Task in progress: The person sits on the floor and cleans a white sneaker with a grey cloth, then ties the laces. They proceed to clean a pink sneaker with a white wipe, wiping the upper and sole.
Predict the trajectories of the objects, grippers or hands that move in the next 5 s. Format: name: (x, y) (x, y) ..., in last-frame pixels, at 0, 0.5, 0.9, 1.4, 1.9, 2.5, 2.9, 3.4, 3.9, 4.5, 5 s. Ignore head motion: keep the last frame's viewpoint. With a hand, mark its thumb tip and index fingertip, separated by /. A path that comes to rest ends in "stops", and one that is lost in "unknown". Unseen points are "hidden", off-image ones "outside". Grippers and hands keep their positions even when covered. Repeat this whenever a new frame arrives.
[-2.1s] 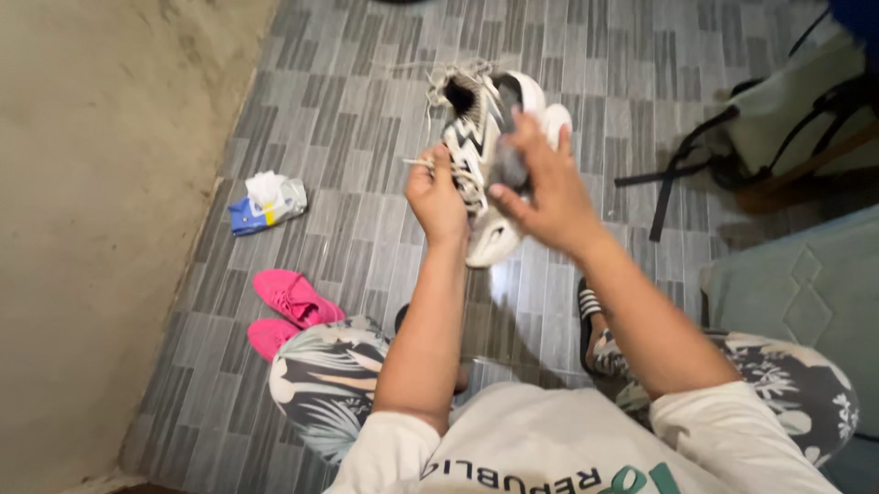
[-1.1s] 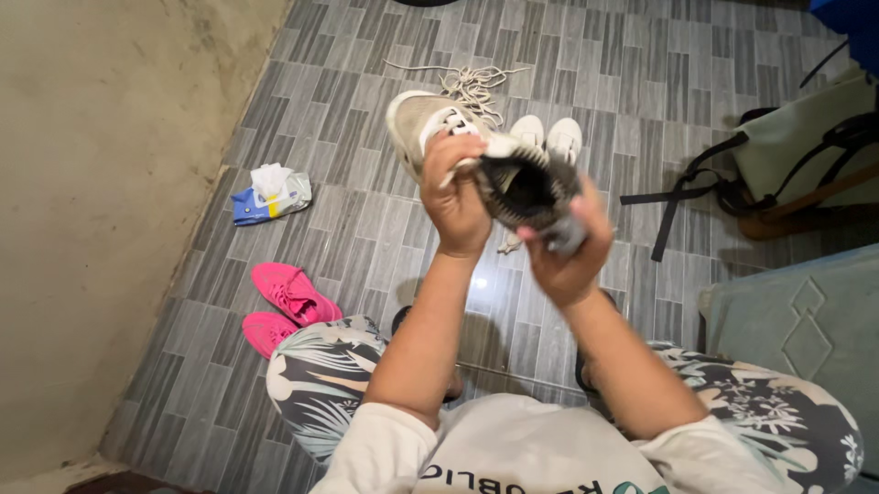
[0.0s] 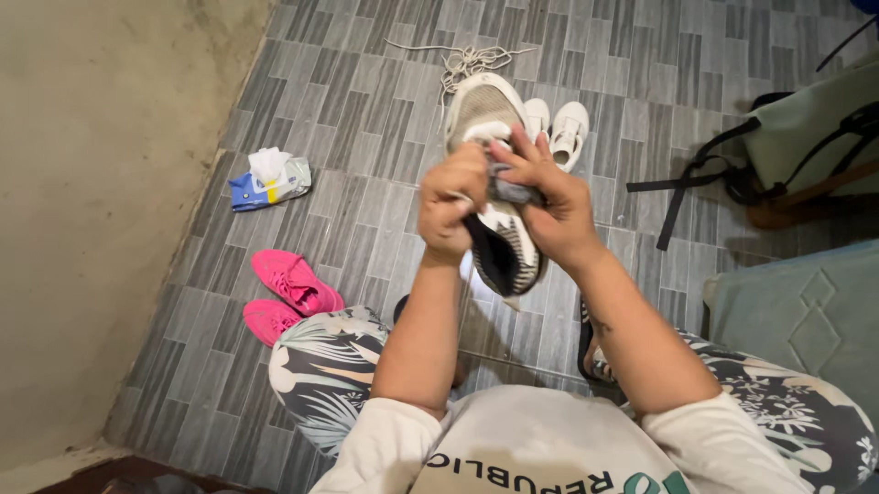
white and beige sneaker with black heel: (494, 185) (497, 211) (470, 167) (471, 173) (486, 227) (481, 239) (472, 239) (476, 233) (499, 217) (506, 221) (504, 213)
grey cloth: (511, 184) (531, 155) (457, 268) (427, 281) (534, 140) (616, 147) (534, 205) (639, 179) (443, 270) (447, 295) (419, 353)
left hand: (465, 209)/(474, 208) (435, 182)/(443, 207) (385, 149)/(401, 176) (391, 144)/(405, 172) (433, 181)/(432, 198) (414, 181)/(413, 195) (418, 167)/(416, 192) (430, 184)/(419, 193) (457, 195)/(443, 196) (453, 188)/(448, 201) (445, 180)/(450, 197)
right hand: (521, 200)/(501, 185) (547, 175)/(524, 153) (503, 274)/(480, 278) (468, 283)/(452, 288) (561, 155)/(554, 153) (608, 151)/(629, 143) (545, 222)/(545, 220) (618, 207)/(614, 200) (485, 294)/(463, 290) (488, 325)/(471, 311) (457, 382)/(441, 369)

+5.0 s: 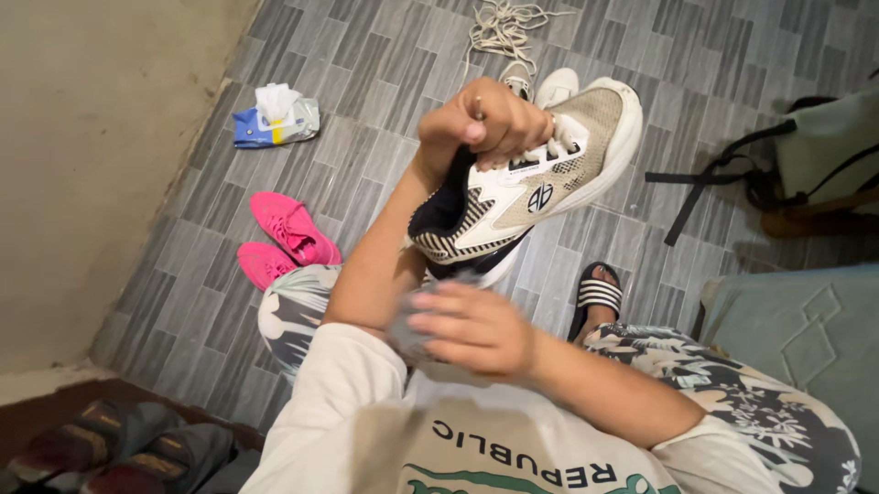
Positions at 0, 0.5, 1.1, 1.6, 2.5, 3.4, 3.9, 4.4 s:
white and beige sneaker with black heel: (530, 185) (519, 172) (558, 139) (605, 109) (571, 101) (529, 155) (500, 81) (528, 61)
grey cloth: (415, 318) (504, 230) (643, 101) (596, 108) (532, 119) (589, 92) (549, 146) (522, 188)
left hand: (474, 137)/(472, 159) (460, 117)/(453, 139) (594, 282)/(577, 263) (592, 220)/(610, 224) outside/(540, 42) (530, 50)/(527, 93) outside/(466, 39) outside
right hand: (449, 353)/(435, 337) (512, 267)/(500, 260) (637, 134)/(643, 121) (555, 153)/(516, 143) (554, 144)/(541, 140) (605, 109)/(598, 79) (567, 118)/(582, 92) (607, 6)/outside

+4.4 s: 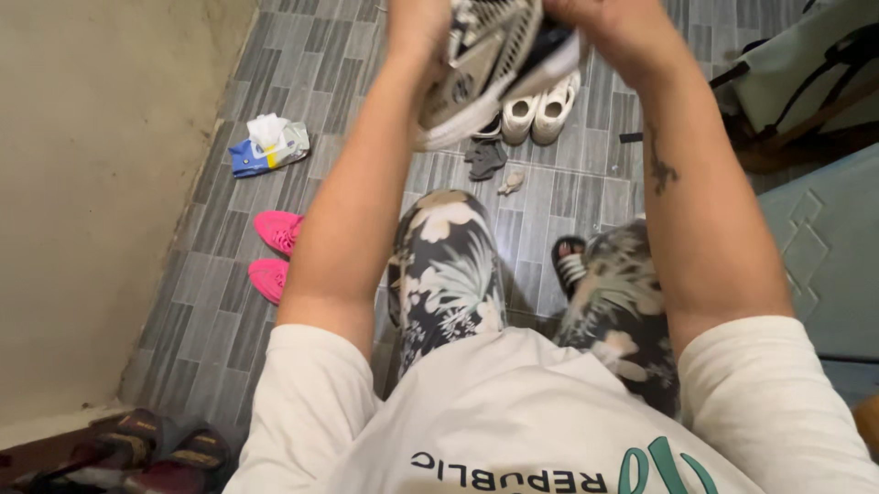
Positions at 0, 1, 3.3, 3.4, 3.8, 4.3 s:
white and beige sneaker with black heel: (489, 62) (559, 267) (593, 308) (588, 302) (591, 299) (591, 291)
left hand: outside (542, 227)/(553, 226) (613, 291)/(600, 281) (611, 286)/(601, 274) (608, 273)/(597, 264) (597, 278)/(597, 243)
right hand: (552, 1)/outside (563, 175)/(547, 163) unknown

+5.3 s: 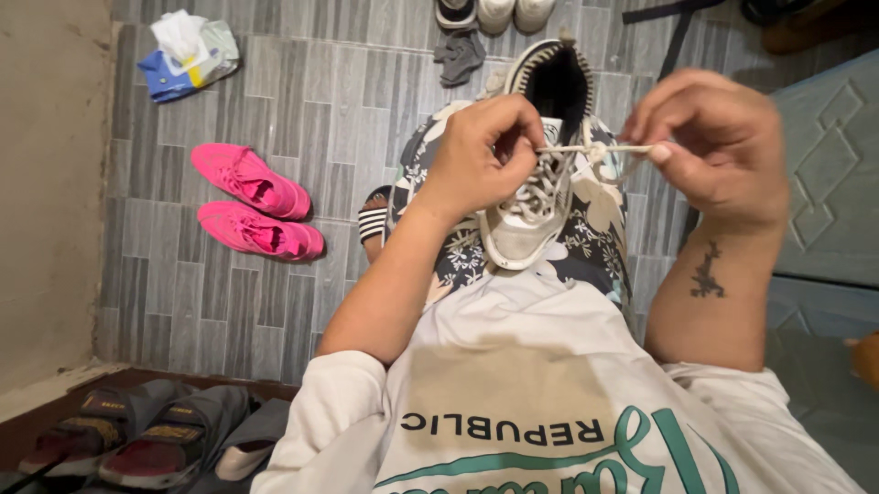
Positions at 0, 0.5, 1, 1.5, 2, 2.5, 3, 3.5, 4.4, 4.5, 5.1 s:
white and beige sneaker with black heel: (543, 162) (535, 160) (525, 155) (531, 144) (531, 148) (530, 152) stops
left hand: (534, 141)/(537, 134) (568, 150)/(557, 133) (534, 104)/(526, 94) (527, 96)/(522, 100) (525, 91)/(536, 95) (545, 103)/(544, 104) (538, 98)/(539, 97) (539, 112)/(538, 112) (523, 115)/(525, 122) (524, 115)/(528, 119) (520, 142)/(521, 119)
right hand: (647, 149)/(647, 150) (608, 141)/(614, 150) (571, 100)/(578, 103) (621, 94)/(626, 101) (562, 99)/(571, 98) (611, 72)/(609, 86) (587, 105)/(588, 69) (568, 135)/(582, 124) (642, 60)/(674, 56) (641, 59)/(673, 44) (576, 148)/(581, 137)

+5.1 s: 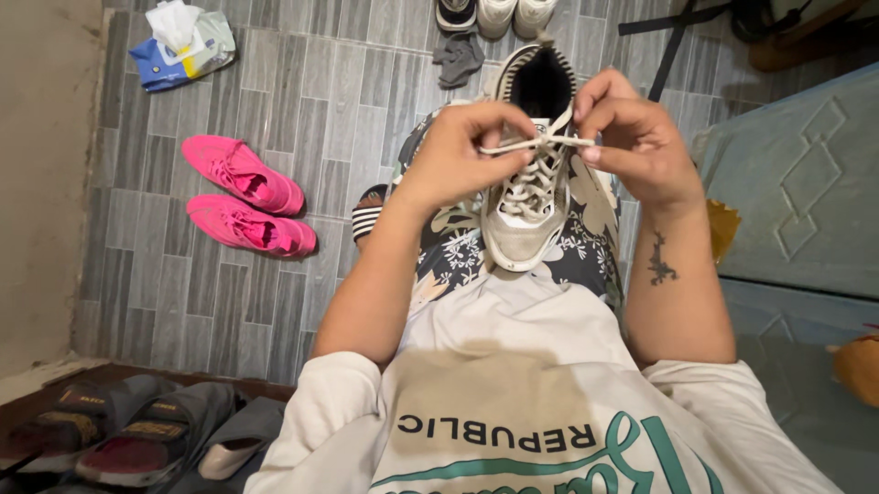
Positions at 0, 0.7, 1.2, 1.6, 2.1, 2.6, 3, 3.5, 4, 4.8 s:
white and beige sneaker with black heel: (530, 162) (519, 178) (511, 172) (526, 163) (520, 142) (529, 147) (536, 147) stops
left hand: (524, 150)/(526, 127) (330, 65)/(347, 44) (412, 110)/(370, 56) (448, 185)/(479, 102) (473, 162)/(543, 24) (529, 133)/(539, 84) (503, 137)/(518, 111) (524, 123)/(531, 107) (512, 129)/(521, 115) (501, 132)/(513, 117)
right hand: (580, 158)/(585, 147) (713, 48)/(710, 41) (544, 150)/(522, 123) (552, 174)/(534, 138) (553, 132)/(549, 109) (558, 128)/(558, 101) (568, 121)/(568, 117) (595, 80)/(600, 68) (704, 68)/(691, 62) (643, 66)/(649, 71)

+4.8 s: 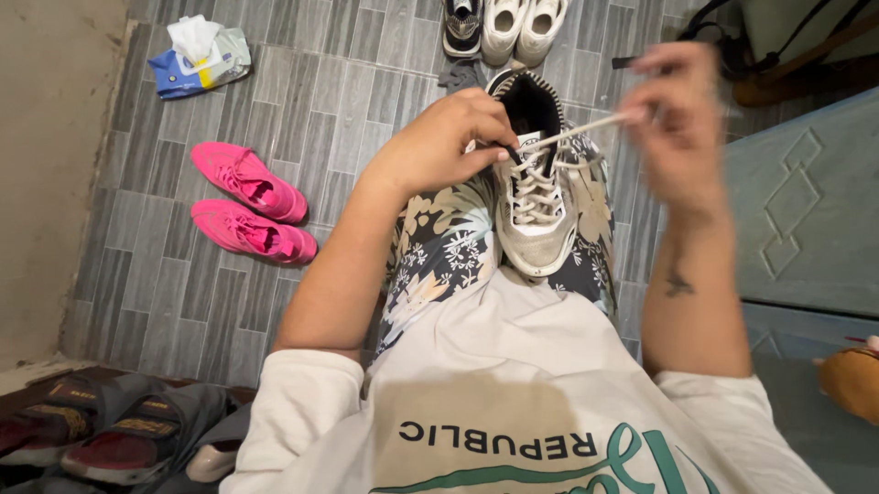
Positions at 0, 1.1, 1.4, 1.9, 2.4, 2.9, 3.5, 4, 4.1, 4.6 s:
left hand: (501, 160)/(512, 147) (490, 142)/(487, 106) (530, 148)/(527, 138) (491, 125)/(493, 87) (520, 142)/(514, 137) (478, 136)/(477, 94) (486, 148)/(496, 132) (511, 155)/(524, 136) (508, 154)/(524, 136) (497, 146)/(513, 135)
right hand: (630, 107)/(635, 112) (544, 158)/(556, 129) (545, 164)/(554, 134) (541, 159)/(550, 129) (541, 165)/(549, 133) (542, 169)/(541, 145) (591, 154)/(590, 155) (546, 166)/(539, 139) (540, 161)/(537, 141) (740, 89)/(743, 84)

